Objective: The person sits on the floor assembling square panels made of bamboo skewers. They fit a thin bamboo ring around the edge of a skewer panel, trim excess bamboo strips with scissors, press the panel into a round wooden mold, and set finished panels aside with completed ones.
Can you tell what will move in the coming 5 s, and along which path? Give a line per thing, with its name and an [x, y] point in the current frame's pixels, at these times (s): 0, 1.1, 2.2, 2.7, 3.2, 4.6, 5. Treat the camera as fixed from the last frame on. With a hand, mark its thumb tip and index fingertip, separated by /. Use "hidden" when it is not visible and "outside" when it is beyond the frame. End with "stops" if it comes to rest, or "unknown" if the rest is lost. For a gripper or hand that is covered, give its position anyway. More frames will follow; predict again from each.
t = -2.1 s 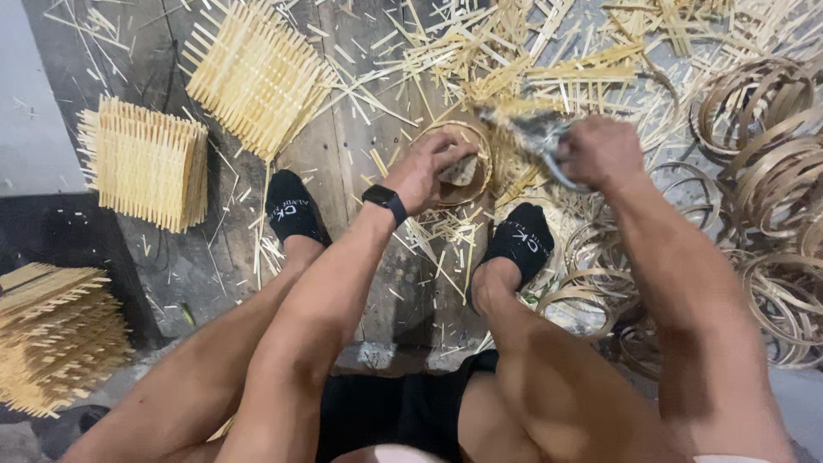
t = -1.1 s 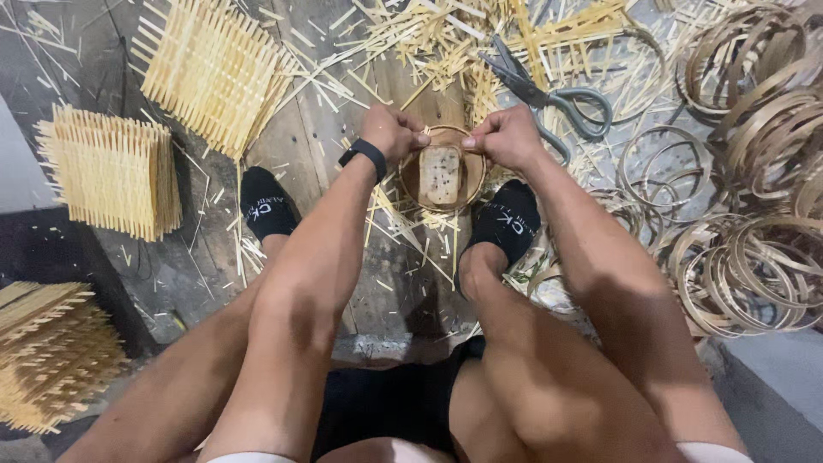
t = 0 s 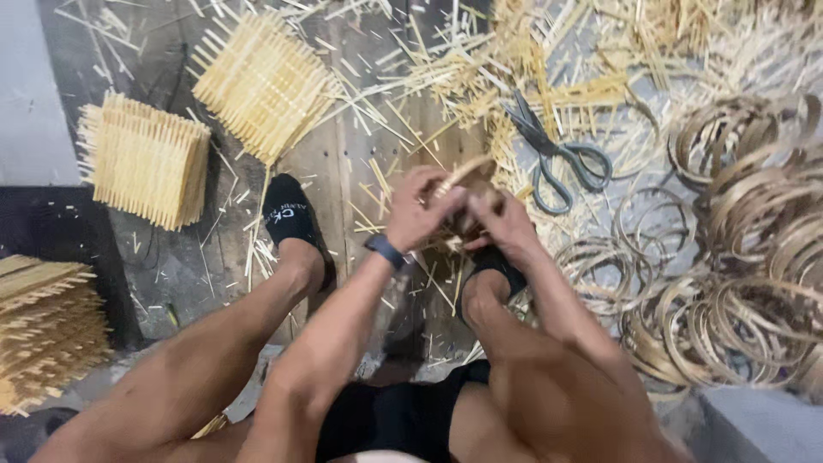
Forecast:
round wooden mold with handle: [465, 206] [444, 163] hidden hidden hidden hidden hidden
round rimmed bamboo tray: [460, 188] outside stops
square woven bamboo panel: [264, 85] [264, 85] [428, 164] [428, 175] [438, 174] stops
thin bamboo ring: hidden hidden hidden hidden hidden [471, 273] [413, 205]
left hand: [447, 188]/[443, 174] [421, 153]/[415, 142] [428, 230]/[437, 207] [387, 180]/[380, 179] [352, 164]/[331, 147] [397, 151]/[422, 208] [352, 142]/[358, 170]
right hand: [482, 197]/[477, 200] [477, 175]/[465, 174] [476, 172]/[481, 168] [473, 180]/[483, 173] [641, 162]/[656, 155] [429, 214]/[435, 204] [498, 169]/[475, 195]

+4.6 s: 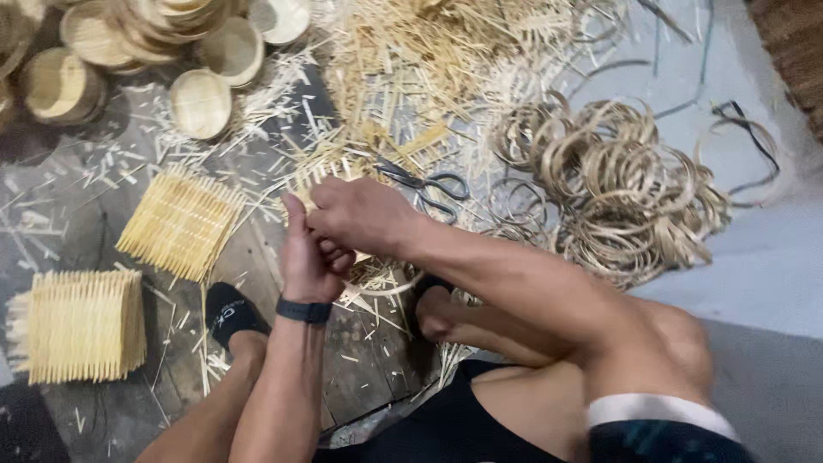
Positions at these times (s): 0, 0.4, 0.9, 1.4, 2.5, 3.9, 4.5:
square woven bamboo panel: [328, 183] [328, 183] [328, 183] [328, 183] [328, 183] [331, 219] [324, 226]
thin bamboo ring: [373, 261] [311, 233] [323, 232] [336, 229] [348, 227] [347, 236] [342, 236]
left hand: [282, 199]/[317, 230] [249, 208]/[261, 225] [274, 223]/[276, 231] [303, 235]/[297, 231] [311, 230]/[306, 226] [334, 198]/[329, 203] [308, 223]/[303, 225]
right hand: [320, 228]/[321, 219] [353, 181]/[351, 208] [358, 216]/[356, 210] [362, 212]/[367, 204] [372, 212]/[378, 205] [347, 195]/[360, 196] [322, 189]/[329, 189]

